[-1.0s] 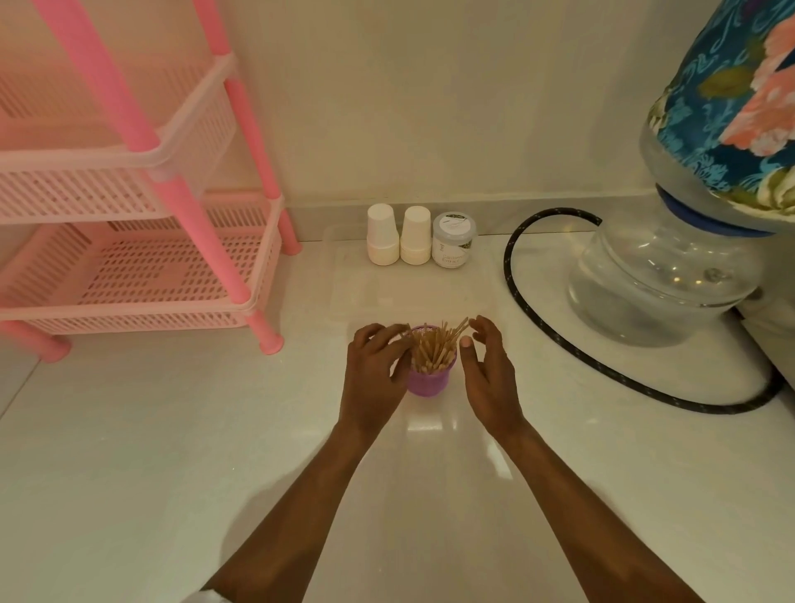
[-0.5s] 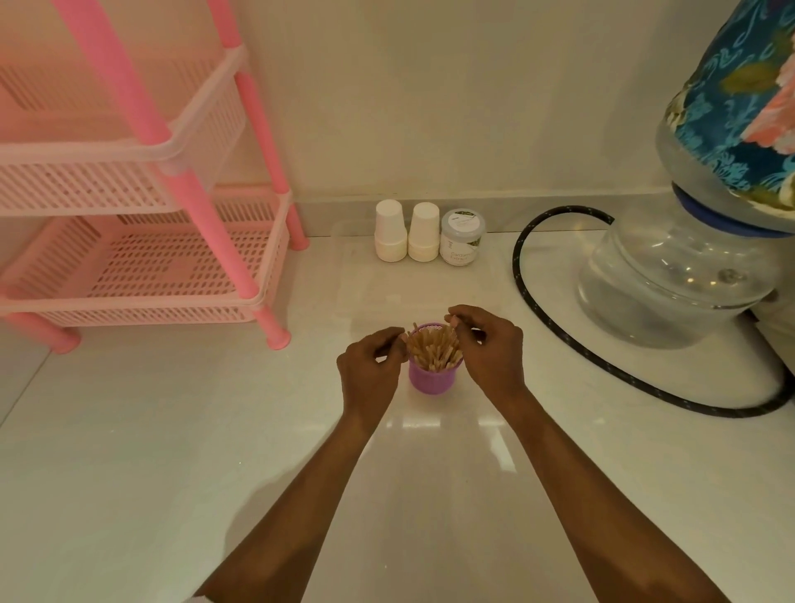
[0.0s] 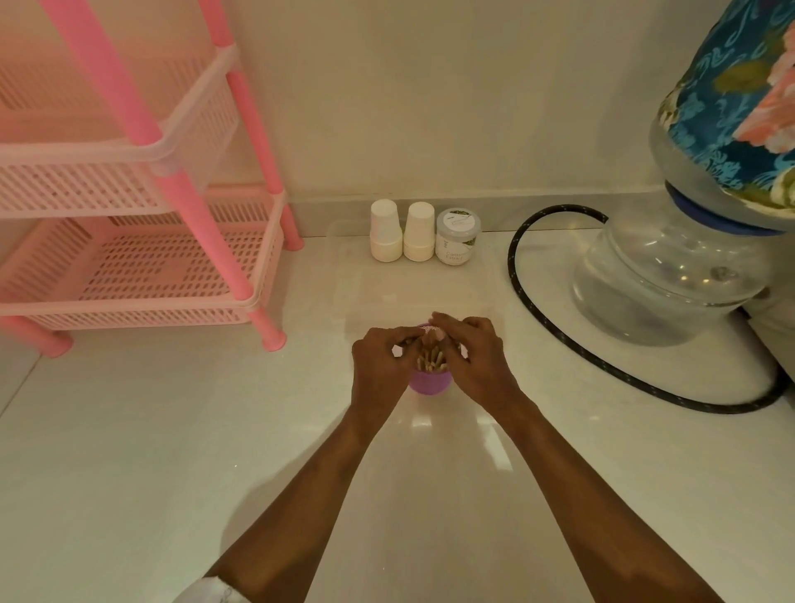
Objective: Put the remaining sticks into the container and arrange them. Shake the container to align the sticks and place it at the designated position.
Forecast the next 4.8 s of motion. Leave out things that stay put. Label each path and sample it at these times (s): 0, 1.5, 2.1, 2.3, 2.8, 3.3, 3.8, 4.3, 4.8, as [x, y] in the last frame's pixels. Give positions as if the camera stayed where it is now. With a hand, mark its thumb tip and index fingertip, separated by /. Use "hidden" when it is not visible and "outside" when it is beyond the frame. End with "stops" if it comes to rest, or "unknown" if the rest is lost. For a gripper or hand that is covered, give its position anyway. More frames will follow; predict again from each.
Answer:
purple plastic cup: [430, 369] [417, 335] [428, 328] [417, 329] [404, 330] [424, 314] [426, 313] [403, 325] [411, 328]
bunch of wooden sticks: [430, 352] [416, 338] [423, 333] [411, 337] [412, 329] [440, 316] [421, 318] [395, 337] [404, 336]
left hand: [417, 338]/[421, 329] [355, 352]/[340, 333] stops
right hand: [443, 332]/[433, 317] [394, 354]/[443, 317] [399, 349]/[446, 313] [393, 351]/[440, 312] [384, 352]/[428, 301] [397, 336]/[449, 296] [395, 335]/[448, 295] [381, 348]/[427, 299] [388, 348]/[438, 309]

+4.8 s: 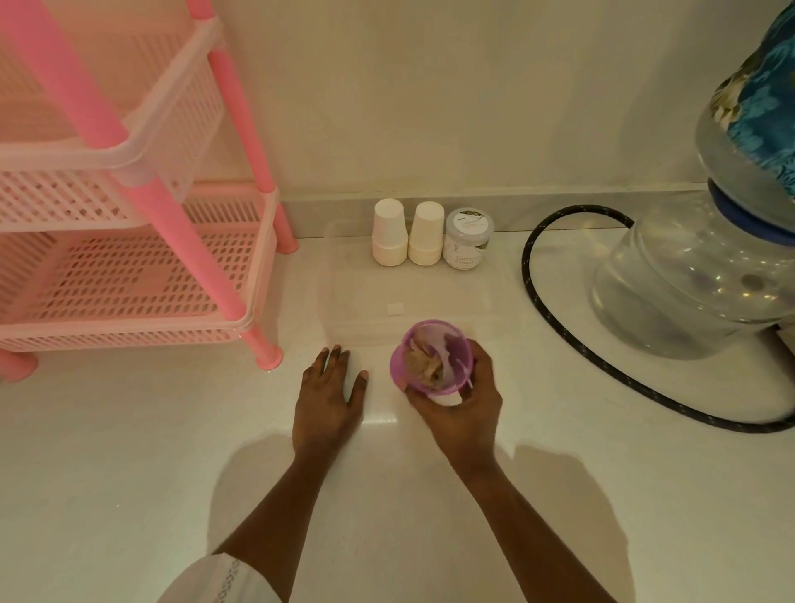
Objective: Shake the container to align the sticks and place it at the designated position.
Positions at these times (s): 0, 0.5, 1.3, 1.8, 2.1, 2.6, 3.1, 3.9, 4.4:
purple plastic cup: [434, 358] [453, 348] [430, 353] [456, 325] [450, 335] [420, 361] [408, 327] [359, 264] [354, 259]
bunch of wooden sticks: [422, 363] [472, 347] [418, 366] [486, 329] [478, 341] [412, 380] [401, 344] [356, 266] [345, 246]
left hand: [362, 373]/[343, 349] [361, 373]/[344, 350] [362, 373]/[342, 348] [361, 373]/[344, 351] [361, 374]/[342, 350] [363, 375]/[341, 348] [347, 353]/[306, 331] [353, 351]/[314, 329] [352, 350]/[314, 328]
right hand: [405, 378]/[460, 332] [420, 369]/[479, 323] [403, 377]/[453, 319] [435, 340]/[496, 310] [428, 352]/[489, 318] [391, 389]/[446, 324] [380, 354]/[427, 296] [338, 277]/[371, 244] [349, 282]/[367, 272]

